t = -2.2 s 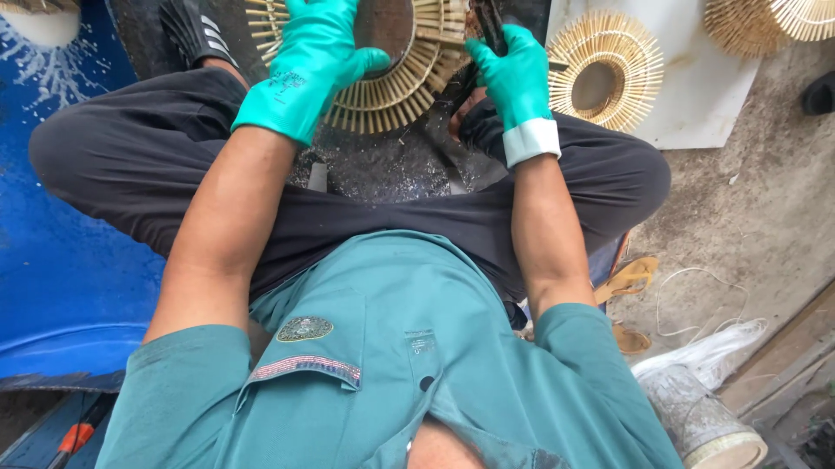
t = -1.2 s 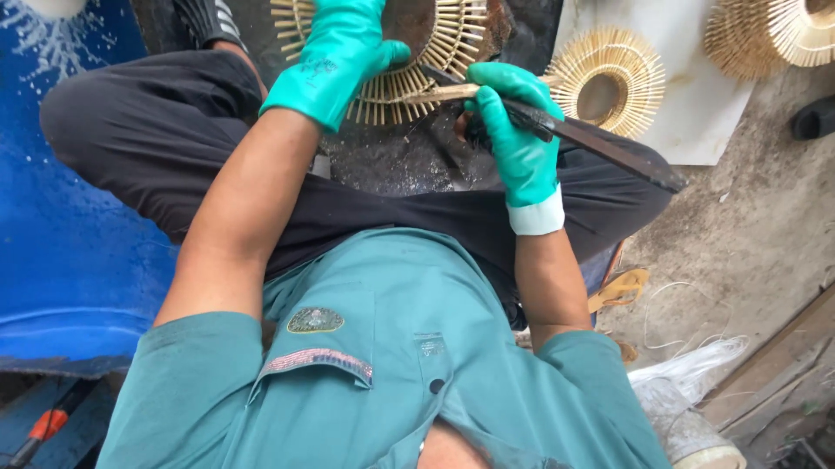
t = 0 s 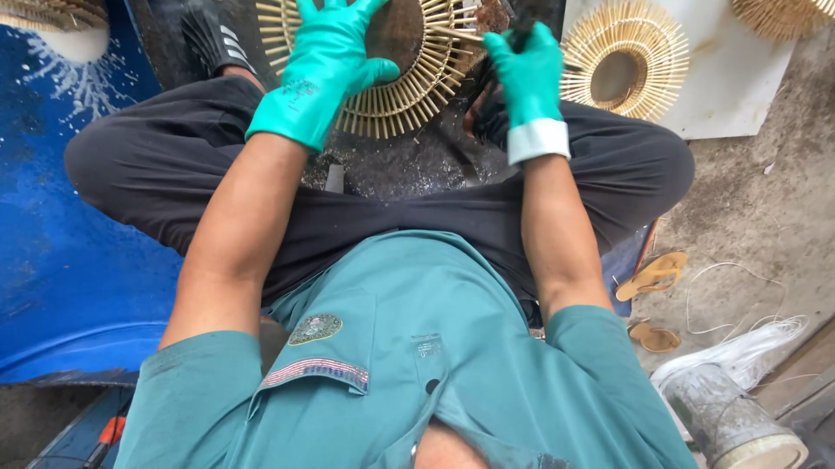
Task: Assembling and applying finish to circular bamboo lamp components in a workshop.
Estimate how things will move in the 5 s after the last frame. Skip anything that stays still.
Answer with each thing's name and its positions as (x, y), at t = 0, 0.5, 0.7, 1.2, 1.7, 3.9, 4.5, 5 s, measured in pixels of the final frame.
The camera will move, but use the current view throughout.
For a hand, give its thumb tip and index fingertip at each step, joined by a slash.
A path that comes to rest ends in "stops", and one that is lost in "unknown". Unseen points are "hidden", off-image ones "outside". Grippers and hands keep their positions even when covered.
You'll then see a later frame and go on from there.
spoked bamboo ring with wooden center disc: (370, 34) (369, 39) (369, 37) (368, 32) (373, 38) (377, 36) (382, 35) (388, 31)
long dark metal knife: (519, 26) (592, 86) (590, 100) (584, 88) (547, 14) (531, 74) (515, 41) outside
short flat bamboo stick: (493, 44) (468, 62) (466, 70) (476, 60) (522, 36) (492, 62) (516, 51) outside
left hand: (391, 72)/outside (394, 62)/(370, 11) (393, 65)/outside (387, 75)/outside (389, 77)/outside (398, 70)/outside (394, 82)/outside (410, 87)/outside
right hand: (492, 35)/(509, 37) (485, 59)/(485, 49) (483, 65)/(485, 58) (487, 64)/(494, 52) (511, 24)/(529, 28) (508, 62)/(510, 64) (487, 44)/(523, 33) (501, 27)/(525, 26)

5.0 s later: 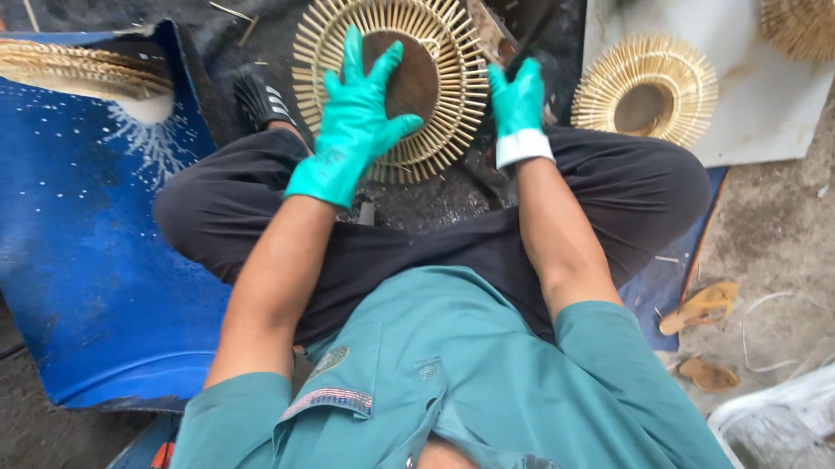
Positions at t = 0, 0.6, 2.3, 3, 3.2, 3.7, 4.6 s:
spoked bamboo ring with wooden center disc: (390, 82) (404, 108) hidden (387, 75) (389, 76) (409, 76) (409, 76)
long dark metal knife: (528, 39) hidden hidden (554, 36) (574, 53) (463, 96) (564, 96)
short flat bamboo stick: (493, 29) hidden hidden (517, 34) (552, 49) (439, 128) (505, 120)
left hand: (413, 127)/(398, 44) (419, 44)/(415, 11) unknown
right hand: (497, 67)/(520, 64) (452, 51)/(476, 61) (489, 39)/(495, 57) (510, 70)/(519, 82) (535, 71)/(549, 74) (477, 154)/(485, 161) (525, 125)/(529, 119)

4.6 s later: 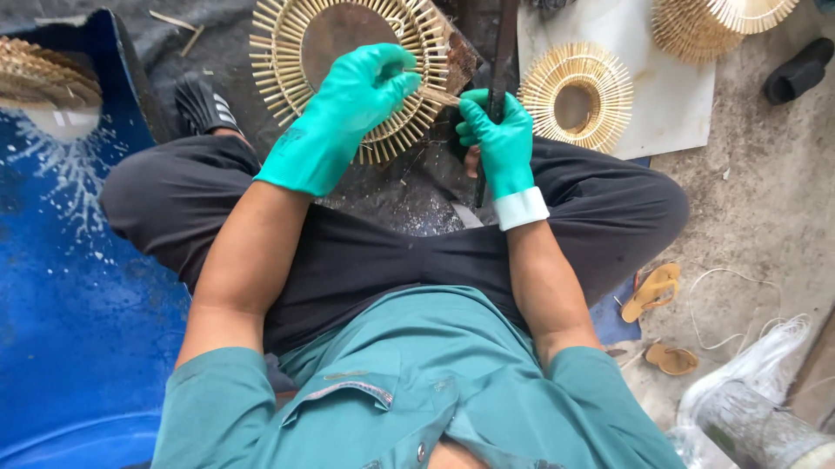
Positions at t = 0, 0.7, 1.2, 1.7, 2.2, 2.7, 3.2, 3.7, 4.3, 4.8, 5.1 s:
long dark metal knife: (501, 72) (479, 78) (484, 79) (465, 176) (451, 177) (465, 174) (504, 60) (498, 58) (495, 54) (493, 51) (505, 45)
short flat bamboo stick: (446, 99) (471, 109) (461, 101) (439, 178) (423, 174) (436, 174) (467, 84) (463, 83) (465, 74) (468, 69) (485, 63)
left hand: (411, 81)/(405, 52) (373, 97)/(351, 12) (381, 94)/(351, 15) (386, 84)/(352, 7) (385, 81)/(353, 4) (385, 79)/outside (385, 88)/(351, 4) (379, 88)/(355, 9) (378, 91)/(362, 7) stops
right hand: (466, 102)/(470, 97) (463, 108)/(472, 113) (464, 101)/(476, 105) (467, 170)/(452, 157) (448, 171)/(439, 155) (461, 165)/(450, 154) (475, 83)/(497, 86) (471, 81)/(496, 80) (474, 73)/(498, 73) (473, 71)/(498, 76) (477, 64)/(503, 71)

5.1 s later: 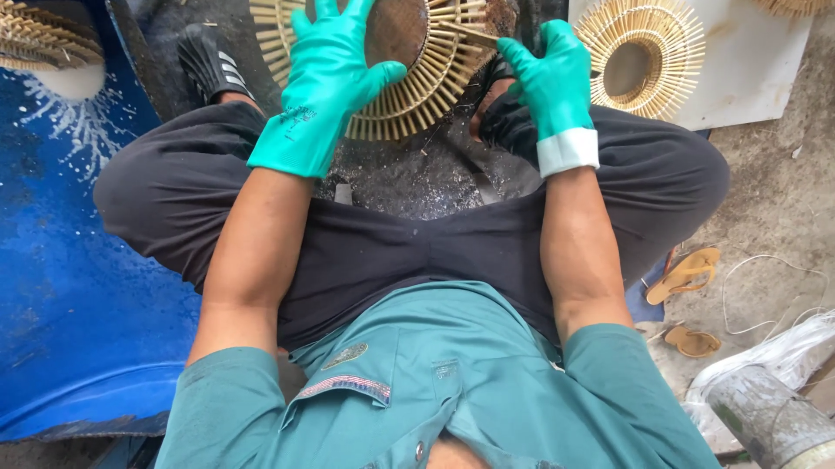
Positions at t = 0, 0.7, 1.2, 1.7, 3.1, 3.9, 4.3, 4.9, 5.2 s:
spoked bamboo ring with wooden center disc: (369, 30) (365, 34) (368, 37) (369, 34) (370, 28) (364, 25) (364, 21) (360, 8) (368, 19)
long dark metal knife: (530, 23) (623, 39) (584, 116) (601, 111) (549, 12) (546, 5) (639, 56) (584, 73) (568, 79)
short flat bamboo stick: (506, 44) (502, 55) (439, 93) (454, 87) (489, 61) (495, 51) (482, 51) (447, 60) (456, 71)
left hand: (392, 72)/outside (389, 62)/outside (381, 72)/outside (381, 86)/outside (381, 88)/(375, 17) (384, 86)/outside (385, 77)/outside (376, 68)/outside (384, 80)/(382, 0)
right hand: (497, 45)/(526, 53) (519, 50)/(520, 43) (476, 92)/(477, 75) (489, 84)/(492, 68) (485, 53)/(506, 47) (490, 39)/(517, 39) (502, 42)/(512, 34) (478, 54)/(487, 49) (477, 78)/(487, 60)

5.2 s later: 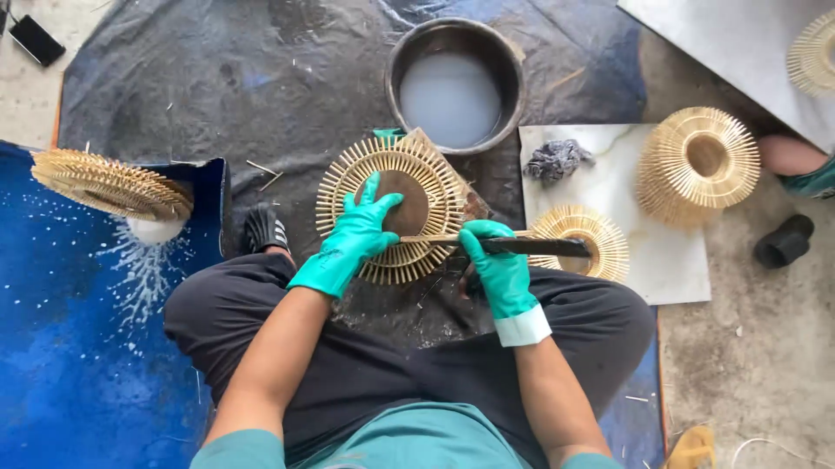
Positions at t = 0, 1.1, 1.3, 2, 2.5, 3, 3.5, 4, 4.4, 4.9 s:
long dark metal knife: (522, 245) (536, 265) (554, 240) (506, 202) (507, 202) (527, 199) (546, 222) (572, 206) (586, 207) (577, 202)
short flat bamboo stick: (450, 237) (444, 249) (471, 237) (471, 230) (474, 230) (491, 225) (474, 216) (488, 212) (507, 202) (505, 196)
left hand: (396, 245)/(400, 199) (392, 244)/(394, 200) (390, 246)/(396, 201) (391, 250)/(397, 211) (397, 247)/(390, 193) (396, 242)/(392, 195) (390, 244)/(393, 195) (400, 239)/(402, 197) (400, 231)/(405, 194) (406, 225)/(403, 191)
right hand: (463, 242)/(470, 232) (464, 248)/(468, 238) (490, 236)/(495, 234) (466, 223)/(480, 220) (470, 222)/(485, 221) (487, 217)/(499, 217) (477, 215)/(482, 212) (503, 214)/(504, 213) (531, 208)/(528, 213) (529, 202)/(527, 209)

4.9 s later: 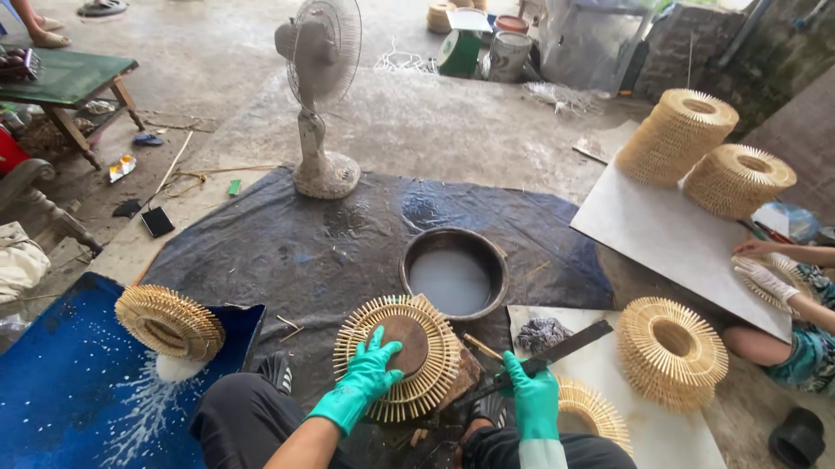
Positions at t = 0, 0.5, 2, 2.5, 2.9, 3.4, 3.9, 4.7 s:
spoked bamboo ring with wooden center disc: (397, 356) (397, 364) (399, 368) (408, 357) (415, 347) (439, 349) (337, 347) (334, 339)
long dark metal knife: (548, 357) (548, 369) (478, 398) (456, 347) (457, 362) (476, 345) (498, 325) (429, 406)
short flat bamboo stick: (488, 350) (488, 362) (465, 381) (395, 380) stops
left hand: (399, 378)/(399, 346) (402, 382)/(396, 348) (379, 365)/(364, 339) (353, 352)/(354, 364) (383, 346)/(396, 336) (428, 359)/(428, 333) (340, 344)/(343, 337) (358, 358)/(356, 317)
right hand: (508, 357)/(508, 364) (510, 368)/(510, 376) (474, 379)/(470, 388) (444, 353)/(442, 356) (446, 351)/(441, 348) (457, 354)/(441, 342) (481, 340)/(471, 330) (428, 383)/(432, 362)

